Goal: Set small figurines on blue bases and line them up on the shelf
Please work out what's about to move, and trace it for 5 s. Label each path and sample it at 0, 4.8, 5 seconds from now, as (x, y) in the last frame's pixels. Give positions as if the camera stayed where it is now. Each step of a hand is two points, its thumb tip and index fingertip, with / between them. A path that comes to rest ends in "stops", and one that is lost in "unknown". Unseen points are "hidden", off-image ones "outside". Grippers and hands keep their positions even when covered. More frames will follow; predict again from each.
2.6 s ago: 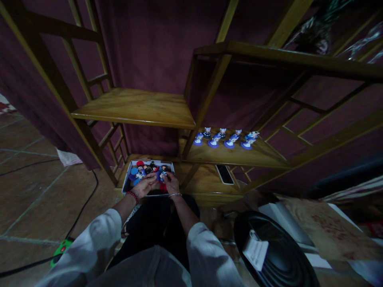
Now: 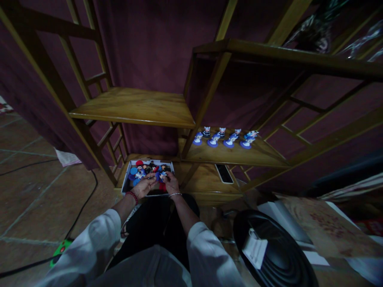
left hand: (156, 179)/(155, 175) (138, 181)/(140, 180) (138, 183)/(141, 179)

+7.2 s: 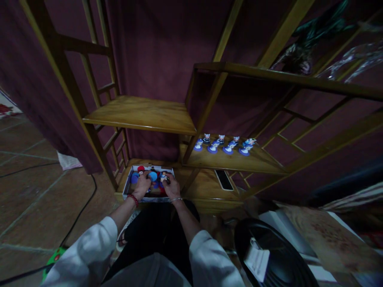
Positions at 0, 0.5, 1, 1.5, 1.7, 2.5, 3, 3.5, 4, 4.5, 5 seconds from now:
small white and blue duck figurine: (164, 178) (172, 180) (192, 200) (212, 236) (219, 257) outside (211, 285) (211, 259) (215, 230) (196, 218) (211, 217)
light blue round base: (153, 176) (162, 177) (178, 192) (191, 232) (192, 252) outside (189, 274) (191, 252) (199, 227) (182, 219) (194, 215)
left hand: (151, 177)/(154, 172) (165, 178)/(163, 172) (180, 195)/(184, 186) (192, 252)/(193, 213) (194, 285)/(193, 228) outside/(201, 254) outside/(195, 243) outside/(197, 224) (208, 256)/(204, 208) (187, 239)/(184, 197) (197, 233)/(196, 196)
right hand: (164, 180)/(164, 175) (173, 182)/(173, 174) (196, 205)/(194, 190) (218, 248)/(214, 223) (222, 276)/(219, 241) outside/(224, 271) outside/(215, 268) (211, 277)/(215, 245) (215, 242)/(213, 220) (194, 229)/(195, 212) (210, 227)/(213, 212)

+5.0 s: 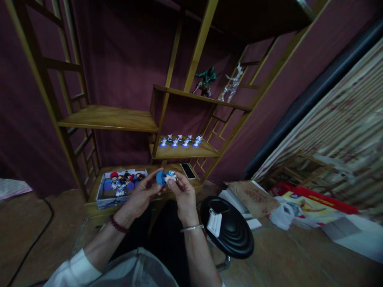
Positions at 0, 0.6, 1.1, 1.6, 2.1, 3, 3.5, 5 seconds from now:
small white and blue duck figurine: (171, 176) (157, 170) (153, 174) (150, 174) (152, 173) stops
light blue round base: (161, 179) (148, 174) (143, 180) (142, 179) (143, 178) (145, 178) stops
left hand: (163, 186)/(162, 169) (151, 180)/(148, 165) (147, 185)/(144, 170) (147, 186)/(141, 169) (146, 184)/(140, 169) (147, 180)/(143, 168) (147, 179)/(144, 168) (150, 180)/(144, 169)
right hand: (170, 180)/(172, 174) (157, 173)/(157, 167) (153, 178)/(151, 170) (151, 177)/(149, 170) (152, 175)/(150, 167) (152, 174)/(150, 168) (153, 175)/(150, 169) (151, 173)/(150, 164)

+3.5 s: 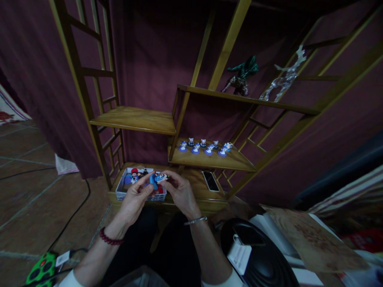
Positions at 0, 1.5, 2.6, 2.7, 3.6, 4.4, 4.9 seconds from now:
small white and blue duck figurine: (160, 178) (161, 176) (158, 191) (158, 191) (157, 188) (154, 176) (153, 179)
light blue round base: (153, 183) (153, 181) (151, 188) (151, 188) (149, 186) (147, 181) (145, 183)
left hand: (154, 185)/(154, 172) (157, 187)/(154, 172) (155, 190)/(158, 182) (155, 190)/(158, 181) (153, 193)/(152, 178) (149, 186)/(147, 173) (148, 186)/(147, 174)
right hand: (161, 182)/(159, 174) (159, 179)/(160, 169) (162, 187)/(150, 183) (162, 187)/(150, 184) (157, 188)/(151, 188) (153, 181)/(153, 169) (151, 183)/(148, 174)

